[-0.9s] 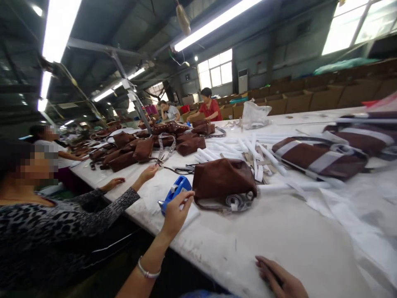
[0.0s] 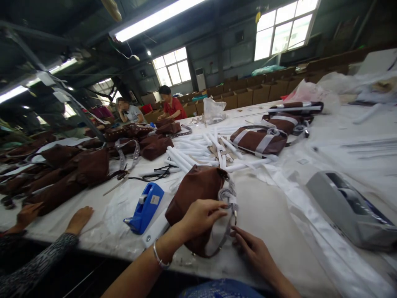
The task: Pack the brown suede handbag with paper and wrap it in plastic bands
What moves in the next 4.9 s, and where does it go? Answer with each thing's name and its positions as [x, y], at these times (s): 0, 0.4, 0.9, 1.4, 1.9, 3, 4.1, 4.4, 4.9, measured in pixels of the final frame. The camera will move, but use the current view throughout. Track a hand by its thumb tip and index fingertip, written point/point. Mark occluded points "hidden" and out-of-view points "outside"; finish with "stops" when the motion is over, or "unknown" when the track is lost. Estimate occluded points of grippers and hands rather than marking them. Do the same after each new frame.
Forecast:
brown suede handbag: [198, 205] [211, 219] [231, 208] [228, 202] [226, 200] [226, 210] [224, 203] stops
left hand: [221, 210]/[224, 203] [190, 193]/[203, 197] [206, 238]/[209, 231] [209, 217]/[217, 190] [208, 219]/[213, 203] [207, 219]/[221, 210] [201, 214]/[221, 210] [200, 212]/[220, 207] [203, 213]/[220, 210]
right hand: [236, 235]/[229, 228] [231, 238]/[231, 221] [264, 193]/[260, 181] [234, 220]/[233, 193] [241, 217]/[231, 202] [248, 231]/[230, 213] [258, 229]/[247, 205] [257, 215]/[247, 203] [252, 220]/[238, 216]

